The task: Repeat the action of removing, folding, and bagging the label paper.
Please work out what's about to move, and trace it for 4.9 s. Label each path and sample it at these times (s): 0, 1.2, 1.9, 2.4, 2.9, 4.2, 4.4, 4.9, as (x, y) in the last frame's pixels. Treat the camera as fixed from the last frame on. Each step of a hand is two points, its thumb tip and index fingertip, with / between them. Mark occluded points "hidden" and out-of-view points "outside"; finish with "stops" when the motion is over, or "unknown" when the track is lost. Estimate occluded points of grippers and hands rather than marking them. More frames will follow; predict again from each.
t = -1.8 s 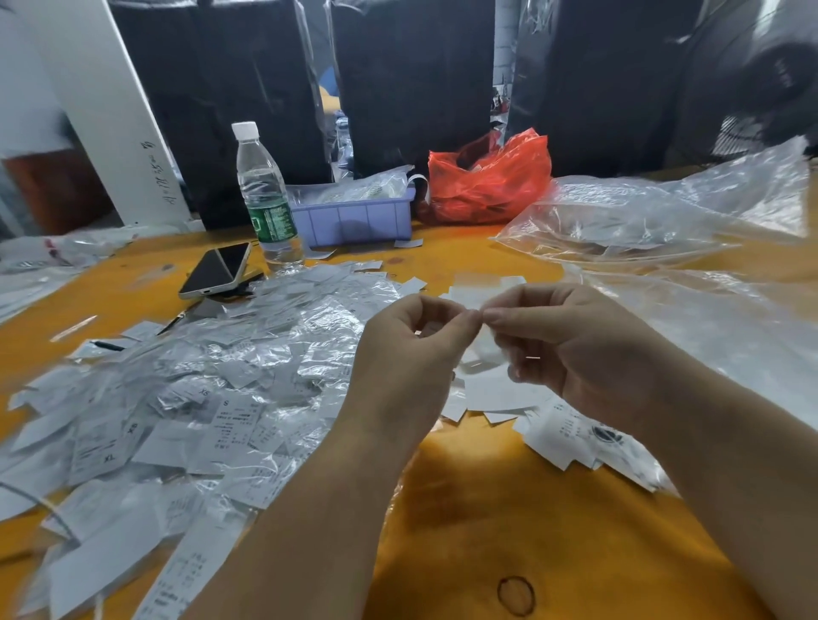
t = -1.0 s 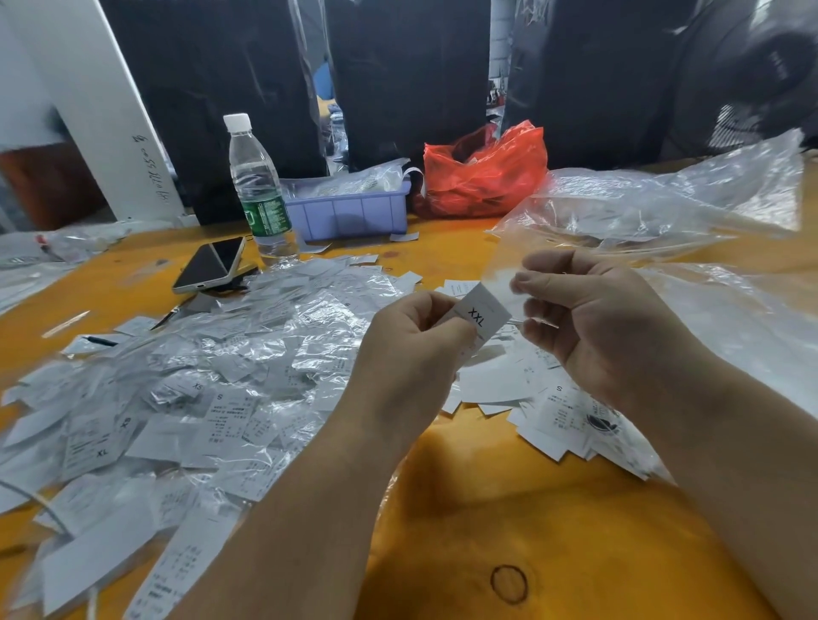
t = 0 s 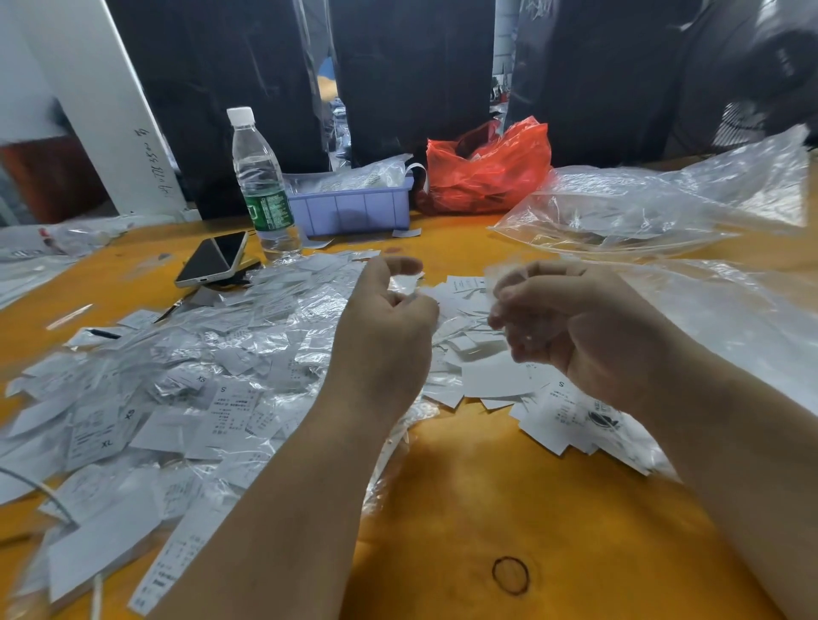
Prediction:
white XXL paper label: (412, 288) hidden (489, 329) (502, 336) (503, 340) (485, 295) (492, 288) (497, 283)
small clear plastic sleeve: (509, 280) (513, 265) (519, 252) (518, 266) (518, 269) (494, 283) stops
left hand: (427, 303)/(439, 269) (487, 312)/(492, 304) (487, 320)/(510, 344) (503, 329)/(528, 343) (502, 334)/(521, 357) (459, 313)/(472, 311) (466, 306)/(475, 302) (468, 310)/(482, 300)
right hand: (497, 305)/(494, 303) (503, 276)/(504, 285) (508, 264)/(522, 285) (507, 262)/(527, 290) (508, 259)/(530, 291) (497, 285)/(501, 291) (483, 298)/(486, 306) (471, 309)/(468, 312)

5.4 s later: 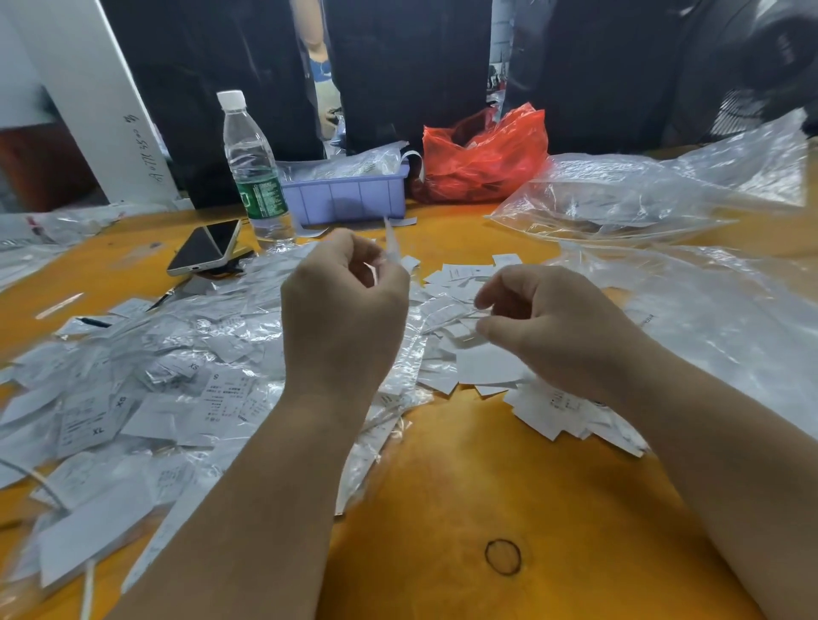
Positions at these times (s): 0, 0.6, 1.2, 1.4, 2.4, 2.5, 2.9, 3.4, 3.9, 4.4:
white S paper label: hidden (478, 364) (488, 310) (495, 308) (525, 351) (526, 351) (526, 352) (499, 343) (435, 281) (451, 331)
small clear plastic sleeve: hidden hidden hidden hidden hidden hidden hidden (555, 294) (450, 274) (451, 283)
left hand: (390, 253)/(393, 265) (412, 327)/(430, 299) (470, 309)/(475, 322) (464, 314)/(480, 311) (510, 324)/(514, 310) (511, 327)/(516, 311) (511, 327)/(515, 310) (477, 315)/(508, 304) (418, 213)/(473, 257) (476, 277)/(451, 308)
right hand: (479, 317)/(473, 305) (471, 373)/(469, 352) (480, 307)/(482, 297) (499, 311)/(481, 316) (614, 357)/(598, 331) (612, 361)/(592, 350) (612, 353)/(571, 321) (556, 316)/(578, 274) (468, 281)/(476, 237) (462, 294)/(442, 306)

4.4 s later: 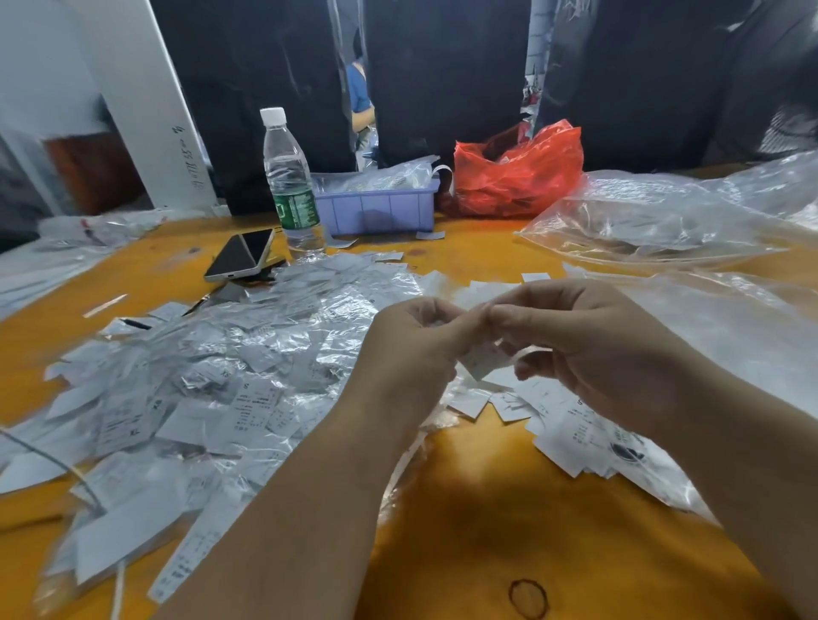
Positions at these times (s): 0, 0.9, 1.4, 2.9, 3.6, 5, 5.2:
white S paper label: (481, 355) (480, 343) (480, 336) (467, 297) (483, 337) (484, 318) (495, 335)
small clear plastic sleeve: (483, 307) (486, 301) (483, 298) (557, 267) (501, 279) (541, 262) (543, 262)
left hand: (510, 302)/(482, 332) (461, 295)/(470, 316) (481, 296)/(482, 315) (469, 295)/(450, 256) (476, 311)/(491, 315) (488, 336)/(476, 303) (504, 344)/(496, 324)
right hand: (494, 320)/(472, 329) (535, 316)/(560, 290) (485, 320)/(481, 321) (545, 271)/(576, 305) (506, 301)/(491, 315) (522, 289)/(518, 305) (525, 281)/(521, 301)

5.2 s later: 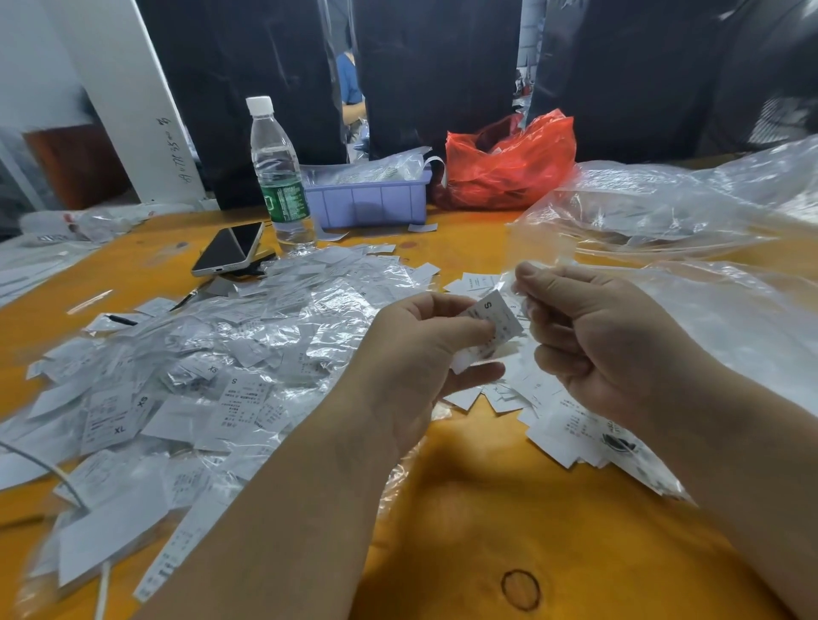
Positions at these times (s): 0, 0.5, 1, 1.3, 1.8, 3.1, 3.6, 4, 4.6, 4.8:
small clear plastic sleeve: (534, 251) (537, 253) (519, 262) (531, 254) (534, 252) (497, 321) (530, 262) (551, 244) (522, 273) (519, 278)
left hand: (495, 334)/(488, 315) (501, 319)/(503, 323) (481, 306)/(484, 312) (484, 315)/(487, 318) (501, 323)/(503, 324) (485, 310)/(488, 335) (476, 299)/(482, 302) (481, 318)/(490, 308) (478, 315)/(489, 329) (476, 312)/(486, 318)
right hand: (516, 270)/(513, 291) (517, 269)/(514, 291) (502, 296)/(498, 303) (513, 272)/(509, 292) (516, 266)/(513, 293) (498, 317)/(541, 332) (513, 285)/(510, 296) (522, 265)/(522, 291) (499, 295)/(499, 313) (495, 304)/(491, 318)

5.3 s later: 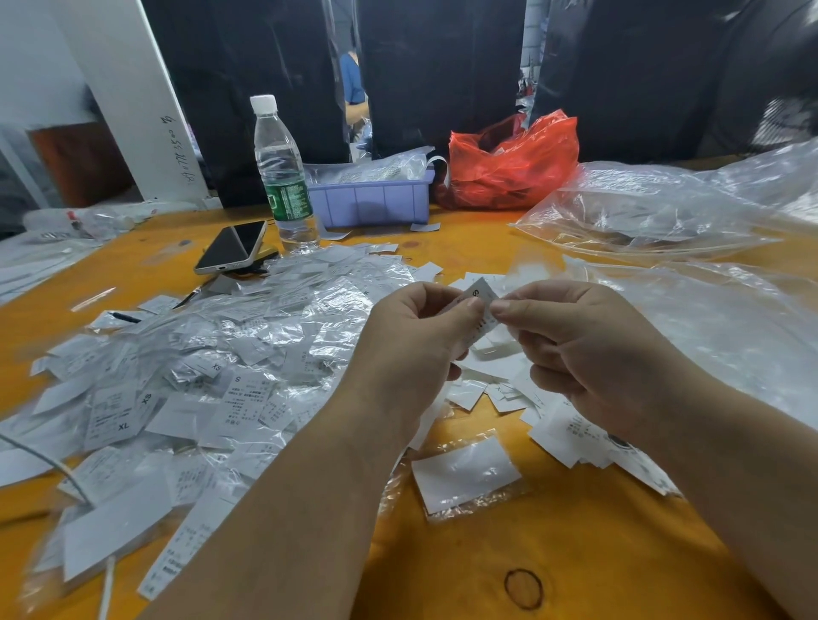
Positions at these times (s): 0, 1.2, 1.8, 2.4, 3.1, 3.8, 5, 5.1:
white S paper label: (474, 311) (482, 335) (481, 317) (510, 294) (514, 293) (496, 315) hidden hidden
small clear plastic sleeve: (519, 284) (518, 282) (515, 291) (513, 293) (517, 290) (496, 321) hidden hidden
left hand: (482, 301)/(478, 306) (479, 324)/(489, 340) (471, 296)/(486, 312) (472, 301)/(481, 311) (481, 301)/(488, 311) (467, 315)/(467, 326) (468, 361)/(473, 364) (463, 361)/(470, 363)
right hand: (490, 309)/(486, 322) (489, 306)/(509, 333) (495, 312)/(494, 321) (492, 305)/(491, 309) (497, 294)/(499, 305) (502, 307)/(510, 315) (483, 379)/(484, 364) (482, 379)/(492, 380)

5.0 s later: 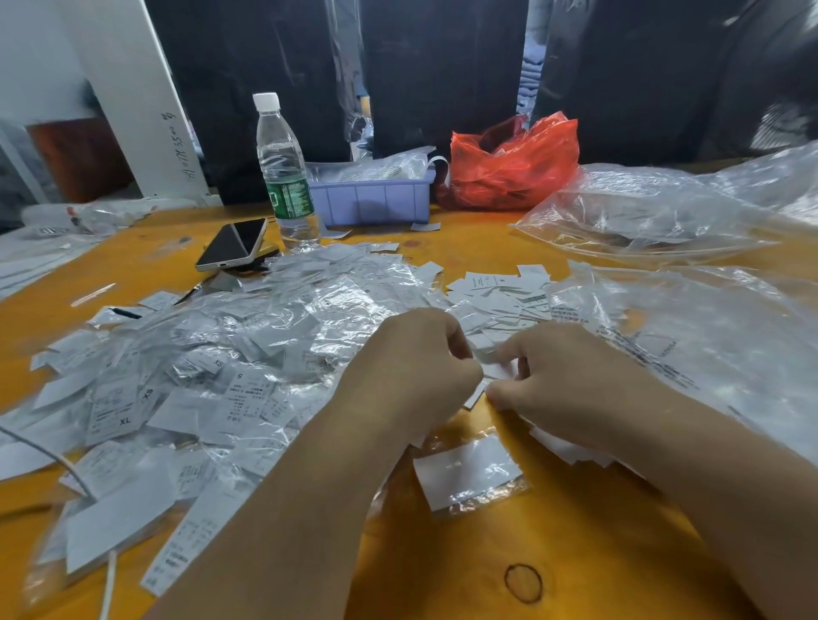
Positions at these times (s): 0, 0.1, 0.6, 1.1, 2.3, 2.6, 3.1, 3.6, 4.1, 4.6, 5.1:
white XXL paper label: (492, 376) (492, 375) (482, 342) (453, 300) hidden hidden hidden (453, 300) (481, 338) (481, 342) (481, 347)
small clear plastic sleeve: hidden hidden hidden (528, 341) (483, 324) (511, 306) (506, 291) (550, 262) (541, 261) (516, 276) (510, 281)
left hand: (469, 359)/(474, 362) (464, 359)/(472, 362) (450, 331)/(458, 337) (459, 297)/(466, 289) (476, 300)/(478, 311) (486, 317)/(488, 327) (489, 295)/(486, 319) (455, 312)/(466, 259) (477, 316)/(481, 339) unknown
right hand: (484, 378)/(485, 363) (483, 377)/(493, 379) (500, 325)/(494, 346) (543, 251)/(481, 291) (474, 337)/(467, 334) (499, 311)/(496, 300) (486, 319)/(491, 335) (513, 292)/(506, 302) (512, 291)/(508, 300) (497, 309)/(495, 314) (493, 319)/(495, 321)

